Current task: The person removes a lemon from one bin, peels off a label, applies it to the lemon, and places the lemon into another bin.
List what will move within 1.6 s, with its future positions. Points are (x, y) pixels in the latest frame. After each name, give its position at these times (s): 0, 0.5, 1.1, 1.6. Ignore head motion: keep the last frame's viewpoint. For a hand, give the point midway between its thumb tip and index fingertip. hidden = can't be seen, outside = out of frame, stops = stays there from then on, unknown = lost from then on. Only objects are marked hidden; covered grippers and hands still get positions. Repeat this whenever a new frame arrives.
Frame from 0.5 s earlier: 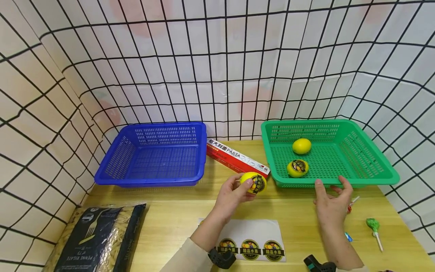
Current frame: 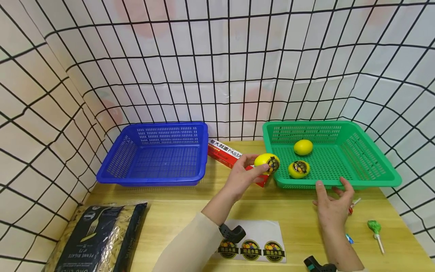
yellow lemon with a sticker label: (267, 163) (282, 155) (288, 159) (288, 172)
left hand: (267, 160) (284, 152) (292, 156) (290, 156)

